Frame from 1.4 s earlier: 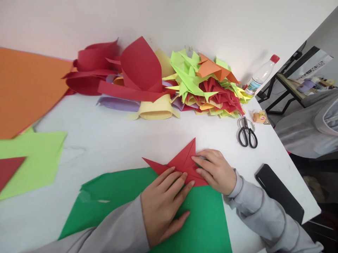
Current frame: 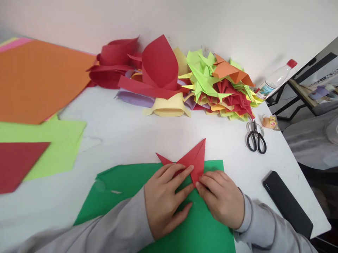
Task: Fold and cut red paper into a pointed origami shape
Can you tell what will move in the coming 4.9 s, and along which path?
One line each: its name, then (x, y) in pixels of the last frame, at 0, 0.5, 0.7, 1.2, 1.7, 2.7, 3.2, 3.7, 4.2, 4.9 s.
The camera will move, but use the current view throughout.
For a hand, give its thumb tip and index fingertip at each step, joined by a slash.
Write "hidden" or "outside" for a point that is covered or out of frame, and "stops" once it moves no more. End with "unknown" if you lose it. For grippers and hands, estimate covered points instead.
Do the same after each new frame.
red pointed origami piece: (191, 165) (191, 165) (191, 164) (183, 158) (183, 158) (185, 156) (187, 157) (190, 160) (191, 161) (191, 163)
left hand: (190, 198)/(196, 186) (187, 194)/(196, 184) (187, 193)/(197, 182) (189, 191)/(194, 172) (189, 190)/(193, 173) (189, 173)/(192, 173) (191, 178)/(196, 176) (191, 173)/(194, 172) (191, 174)/(196, 176) (191, 182)/(192, 181)
right hand: (200, 188)/(195, 188) (201, 188)/(198, 182) (206, 186)/(204, 183) (212, 176)/(210, 174) (212, 177)/(210, 168) (193, 176)/(194, 168) (193, 175)/(196, 169) (198, 175)/(198, 174) (200, 179)/(195, 178) (199, 180)/(196, 181)

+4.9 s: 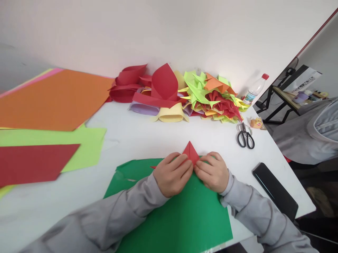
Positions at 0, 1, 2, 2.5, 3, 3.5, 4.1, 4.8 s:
red pointed origami piece: (190, 156) (192, 163) (191, 165) (193, 163) stops
left hand: (190, 169)/(191, 171) (172, 157)/(182, 150) (189, 177)/(191, 170) (198, 180)/(189, 177) (197, 173)/(191, 175) (198, 173)/(193, 171) (197, 174)/(194, 170) (195, 171)/(195, 171)
right hand: (197, 169)/(194, 171) (207, 161)/(200, 166) (203, 183)/(191, 175) (206, 165)/(204, 152) (202, 168)/(205, 156) (206, 162)/(205, 156) (204, 158)/(208, 160) (199, 172)/(206, 154)

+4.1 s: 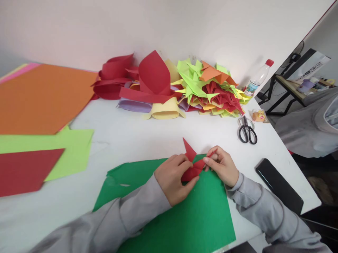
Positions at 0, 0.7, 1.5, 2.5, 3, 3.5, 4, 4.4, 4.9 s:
left hand: (196, 174)/(193, 170) (194, 172)/(194, 171) (187, 173)/(193, 170) (185, 173)/(191, 170) (187, 175)/(194, 168) (187, 175)/(196, 168) (187, 175)/(197, 168) (188, 176)/(196, 169) (188, 176)/(200, 159)
right hand: (203, 158)/(208, 158) (199, 172)/(205, 152) (207, 163)/(211, 171) (196, 173)/(194, 170) (202, 166)/(200, 166) (201, 169)/(200, 165) (198, 163)/(199, 165) (199, 179)/(198, 171) (196, 189)/(199, 173)

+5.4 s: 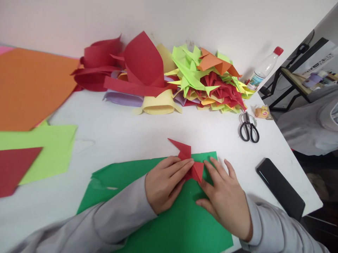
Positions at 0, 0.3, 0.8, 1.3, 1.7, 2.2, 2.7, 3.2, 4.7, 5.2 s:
red pointed origami piece: (191, 163) (190, 163) (193, 166) (194, 166) (193, 166) (194, 165) (197, 157) (196, 153) (193, 156) (193, 157)
left hand: (182, 178)/(197, 161) (182, 178)/(197, 161) (181, 178)/(199, 162) (182, 178)/(199, 164) (188, 181)/(198, 163) (185, 175)/(199, 164) (182, 171)/(192, 163) (192, 164)/(197, 159) (191, 182)/(194, 167) (192, 185)/(195, 167)
right hand: (193, 200)/(198, 180) (191, 198)/(198, 172) (191, 206)/(195, 178) (194, 201)/(200, 168) (195, 201)/(197, 175) (197, 192)/(200, 171) (195, 178)/(198, 167) (189, 187)/(195, 171) (202, 168)/(191, 159) (199, 172)/(191, 160)

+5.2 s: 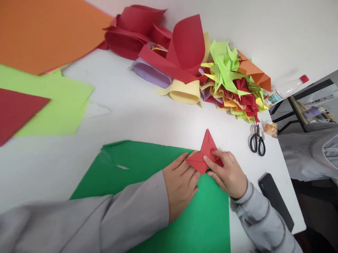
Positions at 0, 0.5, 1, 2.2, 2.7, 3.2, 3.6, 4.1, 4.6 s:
left hand: (199, 183)/(205, 165) (198, 179)/(198, 159) (196, 180)/(204, 167) (200, 186)/(205, 167) (199, 187)/(203, 163) (202, 188)/(203, 164) (201, 188)/(205, 165) (200, 183)/(199, 168) (198, 173)/(195, 170)
right hand: (209, 172)/(203, 158) (210, 170)/(203, 158) (209, 170)/(204, 157) (210, 172)/(207, 165) (208, 173)/(206, 161) (207, 171)/(206, 162) (208, 172)/(205, 160) (208, 171)/(206, 162) (208, 171)/(206, 163)

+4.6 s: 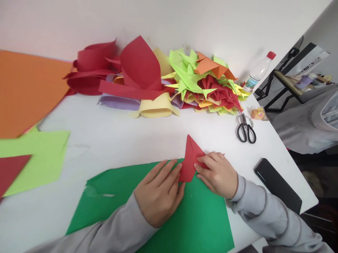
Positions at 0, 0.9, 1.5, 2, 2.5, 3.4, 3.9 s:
red pointed origami piece: (191, 160) (196, 165) (199, 161) stops
left hand: (184, 180)/(182, 177) (174, 182)/(169, 182) (188, 194)/(198, 177) (189, 196)/(200, 174) (190, 194)/(199, 174) (188, 194)/(199, 182) (189, 196)/(199, 186)
right hand: (197, 175)/(194, 167) (196, 178)/(200, 169) (212, 161)/(204, 157) (204, 168)/(199, 160) (202, 170)/(197, 162) (203, 169)/(197, 170) (205, 169)/(198, 171)

